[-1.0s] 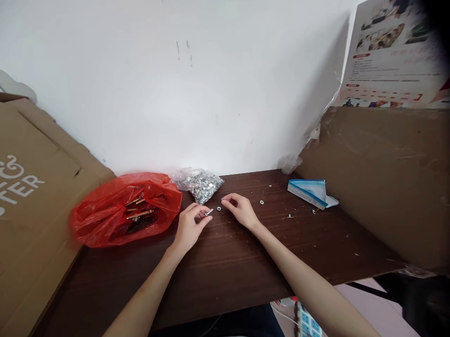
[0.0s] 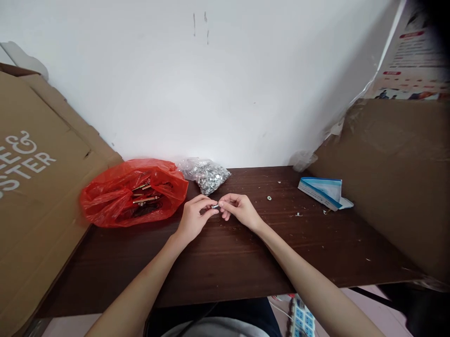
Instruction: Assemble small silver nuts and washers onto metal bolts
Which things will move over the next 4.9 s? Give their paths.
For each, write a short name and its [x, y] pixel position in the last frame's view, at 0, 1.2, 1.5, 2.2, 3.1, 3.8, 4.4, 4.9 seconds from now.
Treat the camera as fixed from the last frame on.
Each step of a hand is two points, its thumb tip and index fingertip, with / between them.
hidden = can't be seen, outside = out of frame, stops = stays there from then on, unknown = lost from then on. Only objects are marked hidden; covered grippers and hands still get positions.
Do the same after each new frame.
left hand: [218, 209]/[219, 206] [218, 208]/[220, 202] [219, 206]/[217, 196] [218, 205]/[216, 196] [218, 206]/[216, 197] [217, 205]/[214, 197] [220, 207]/[217, 198] [221, 208]/[219, 196]

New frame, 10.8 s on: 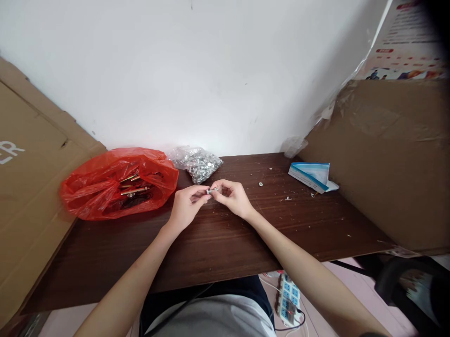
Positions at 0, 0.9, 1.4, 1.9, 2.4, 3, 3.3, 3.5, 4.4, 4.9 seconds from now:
left hand: [211, 197]/[211, 190] [211, 197]/[211, 187] [211, 195]/[210, 185] [210, 196]/[210, 191] [209, 199]/[207, 204] stops

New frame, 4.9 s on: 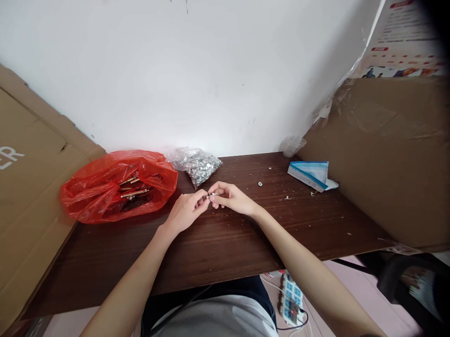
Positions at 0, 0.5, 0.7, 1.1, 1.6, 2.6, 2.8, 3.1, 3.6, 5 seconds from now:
left hand: [208, 202]/[208, 204] [209, 201]/[208, 203] [209, 201]/[209, 202] [209, 200]/[209, 202] [208, 200]/[209, 201] [208, 199]/[207, 202] [208, 200]/[207, 202] [208, 200]/[208, 201] [207, 199]/[209, 200] [206, 197]/[207, 193]
right hand: [209, 199]/[209, 195] [211, 195]/[214, 200] [212, 193]/[214, 199] [214, 189]/[216, 203] [215, 189]/[215, 200] [212, 196]/[211, 196] [212, 199]/[212, 195] [213, 199]/[213, 196] [213, 190]/[210, 193] [210, 196]/[210, 192]

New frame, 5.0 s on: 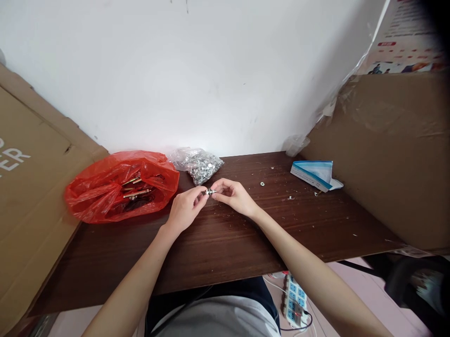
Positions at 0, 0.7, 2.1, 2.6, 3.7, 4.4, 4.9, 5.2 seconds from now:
short silver bolt: [210, 192] [209, 194] [207, 193] [208, 192] [209, 194] [184, 201] stops
small silver nut: [210, 192] [210, 194] [209, 193] [210, 192] [209, 194] [183, 201] stops
left hand: [207, 197]/[208, 193] [208, 197]/[210, 193] [212, 197]/[211, 190] [213, 197]/[212, 190] [213, 200]/[211, 193] [164, 184]/[172, 180] [132, 203]/[139, 196] [136, 203]/[139, 198]
right hand: [212, 196]/[212, 192] [211, 199]/[212, 191] [213, 194]/[211, 190] [213, 193]/[211, 189] [212, 195]/[213, 191] [227, 186]/[228, 180] [220, 191]/[219, 188] [219, 192]/[218, 189]

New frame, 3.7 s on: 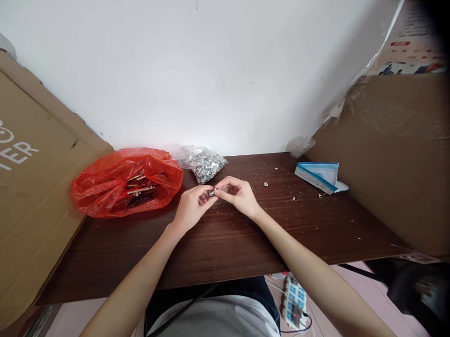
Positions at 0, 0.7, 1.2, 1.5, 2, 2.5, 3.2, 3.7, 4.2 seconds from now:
short silver bolt: [212, 192] [188, 198] stops
small silver nut: [213, 192] [187, 198] stops
long brass bolt: [141, 189] [141, 189] [143, 192] [141, 195] [148, 197] [152, 204] [152, 204] hidden hidden
silver bolt with wide head: hidden hidden hidden hidden hidden [146, 199] [146, 199] [144, 194] [118, 186]
left hand: [216, 198]/[215, 191] [168, 181]/[177, 177] [135, 199]/[143, 192] [140, 199]/[142, 194] [149, 197]/[151, 191] [140, 185]/[147, 180] unknown
right hand: [216, 193]/[216, 189] [231, 185]/[231, 179] [224, 190]/[223, 187] [223, 190]/[222, 187] stops

